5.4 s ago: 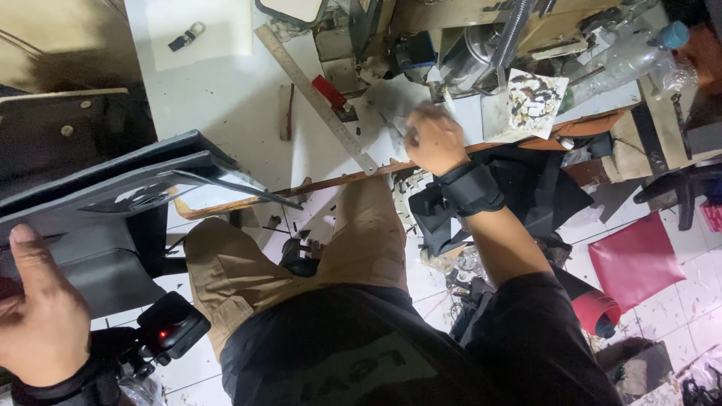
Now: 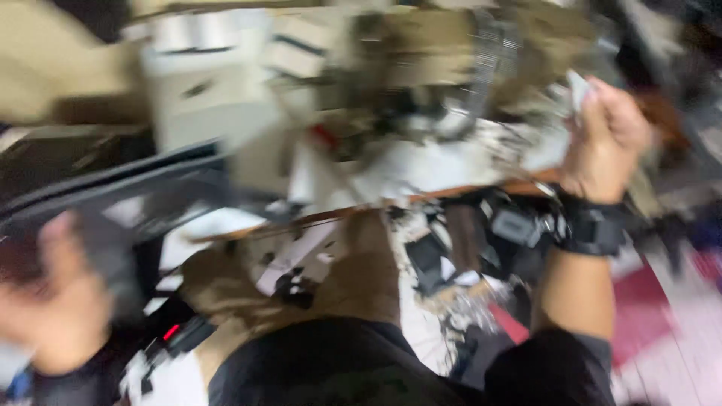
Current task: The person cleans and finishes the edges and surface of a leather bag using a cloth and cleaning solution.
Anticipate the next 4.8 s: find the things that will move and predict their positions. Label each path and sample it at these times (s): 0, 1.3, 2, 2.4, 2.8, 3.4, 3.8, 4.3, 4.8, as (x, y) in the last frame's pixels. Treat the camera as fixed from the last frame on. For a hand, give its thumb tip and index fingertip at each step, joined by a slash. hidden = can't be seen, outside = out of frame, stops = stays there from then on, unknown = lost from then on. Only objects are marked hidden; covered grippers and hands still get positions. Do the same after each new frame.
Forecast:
black leather bag: (130, 209) (139, 217) (122, 229) (115, 220) (71, 238) (101, 235) (121, 229) (143, 210) (141, 220)
small white cloth piece: (579, 90) (187, 181) (99, 219) (60, 202) (57, 234) (102, 203) (148, 194) (199, 125) (222, 154)
left hand: (68, 248)/(38, 237) (114, 231)/(54, 206) (105, 234)/(38, 206) (95, 231)/(26, 201) (100, 236)/(34, 204) (117, 239)/(41, 202) (117, 238)/(39, 206) (100, 241)/(9, 213) (85, 243)/(3, 212)
right hand: (591, 96)/(592, 86) (198, 180)/(196, 175) (120, 219)/(115, 210) (79, 202)/(77, 189) (64, 225)/(73, 219) (109, 195)/(123, 192) (165, 190)/(171, 186) (204, 129)/(209, 123) (227, 146)/(225, 141)

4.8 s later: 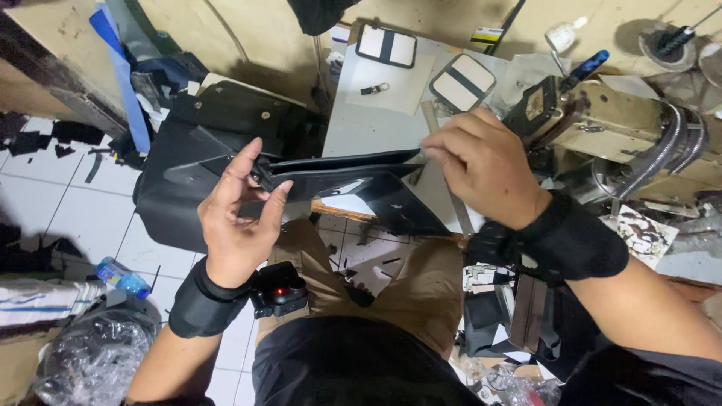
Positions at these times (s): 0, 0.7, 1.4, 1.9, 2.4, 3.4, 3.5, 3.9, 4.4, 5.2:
black leather bag: (333, 183) (336, 169) (324, 155) (311, 156) (303, 143) (288, 140) (286, 139) (289, 136) (286, 136) (304, 143)
small white cloth piece: (422, 155) (428, 146) (435, 139) (433, 129) (381, 165) (352, 98) (350, 97) (352, 89) (352, 121) (425, 119)
left hand: (285, 184)/(253, 139) (304, 169)/(272, 116) (274, 136)/(230, 79) (271, 150)/(226, 90) (354, 197)/(293, 136) (309, 158)/(295, 149) (306, 158)/(293, 154) (306, 158)/(291, 149) (304, 154)/(287, 146) (290, 161)/(284, 144)
right hand: (431, 150)/(429, 145) (461, 148)/(459, 144) (447, 137)/(445, 134) (444, 125)/(443, 125) (397, 158)/(389, 158) (360, 104)/(357, 97) (362, 109)/(353, 97) (363, 93)/(362, 91) (359, 120)/(360, 118) (433, 123)/(436, 113)

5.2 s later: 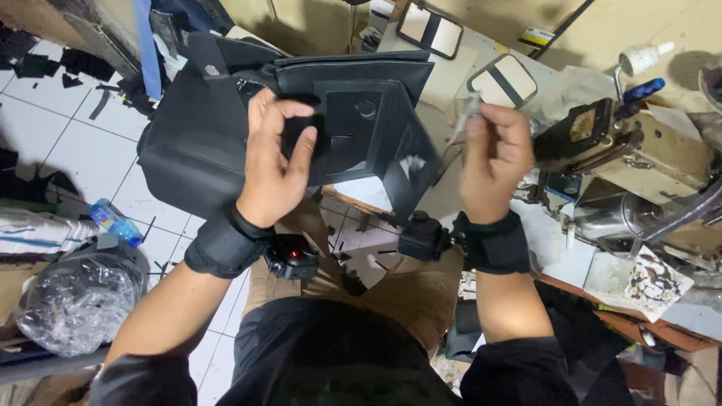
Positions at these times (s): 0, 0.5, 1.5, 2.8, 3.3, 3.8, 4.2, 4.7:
black leather bag: (333, 118) (334, 143) (334, 108) (336, 172) (323, 173) stops
small white cloth piece: (466, 115) (484, 137) (307, 122) (413, 147) (390, 140) (386, 130) (330, 171) (328, 180)
left hand: (315, 135)/(312, 115) (297, 133)/(288, 104) (294, 128)/(273, 102) (303, 153)/(295, 111) (308, 216)/(293, 185) (316, 244)/(295, 189) (321, 252)/(301, 188) (320, 246)/(302, 190)
right hand: (474, 120)/(479, 110) (491, 141)/(497, 132) (314, 132)/(310, 121) (415, 145)/(418, 143) (392, 140)/(394, 137) (388, 129)/(389, 126) (330, 172)/(331, 163) (332, 174)/(336, 175)

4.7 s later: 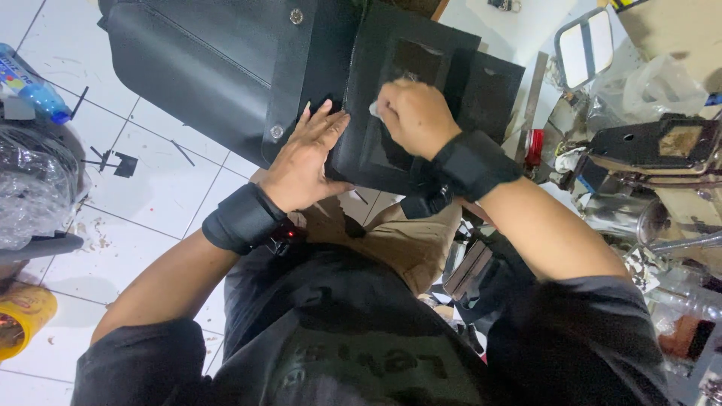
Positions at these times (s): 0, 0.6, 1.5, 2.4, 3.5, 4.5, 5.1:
black leather bag: (372, 96) (368, 96) (387, 108) (389, 104) (387, 97) (384, 90) (384, 96)
small white cloth piece: (376, 108) (378, 123) (374, 174) (366, 162) hidden (440, 154) (420, 166)
left hand: (348, 188)/(344, 113) (349, 189)/(342, 115) (347, 169)/(344, 110) (347, 176)/(359, 118) (347, 177)/(358, 119) (433, 178)/(411, 133) (415, 131)/(409, 129)
right hand: (384, 103)/(387, 105) (391, 115)/(391, 117) (389, 183)/(386, 175) (381, 169)/(381, 164) (388, 171)/(388, 164) (449, 143)/(451, 140) (419, 167)/(426, 167)

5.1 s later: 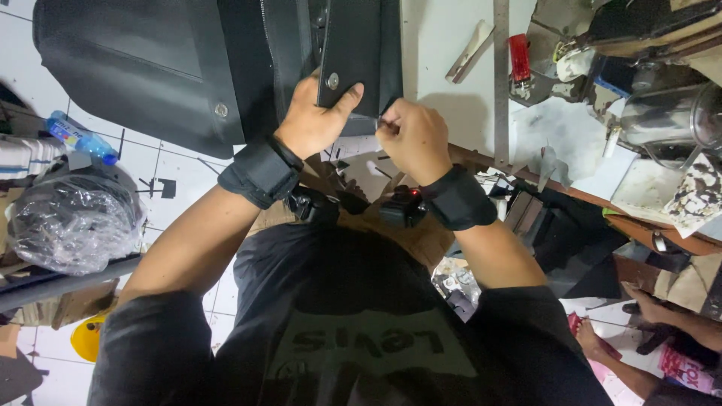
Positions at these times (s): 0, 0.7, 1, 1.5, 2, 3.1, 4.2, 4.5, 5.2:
black leather bag: (316, 59) (318, 63) (316, 64) (314, 63) (315, 50) (327, 69) (322, 54) (317, 50) (325, 65)
small white cloth piece: (384, 122) (392, 101) (390, 106) (348, 125) (385, 124) (411, 8) (356, 94) (317, 68) (387, 15)
left hand: (360, 87)/(357, 86) (362, 87)/(359, 84) (362, 90)/(360, 85) (358, 87)/(358, 80) (359, 88)/(357, 88) (319, 119)/(320, 105) (320, 106)/(322, 89) (323, 107)/(316, 90) (247, 54)/(215, 20)
right hand: (383, 123)/(390, 122) (394, 105)/(397, 107) (390, 110)/(394, 109) (357, 137)/(359, 134) (396, 132)/(394, 126) (418, 12)/(420, 18) (366, 87)/(367, 86) (326, 60)/(329, 63) (390, 5)/(393, 1)

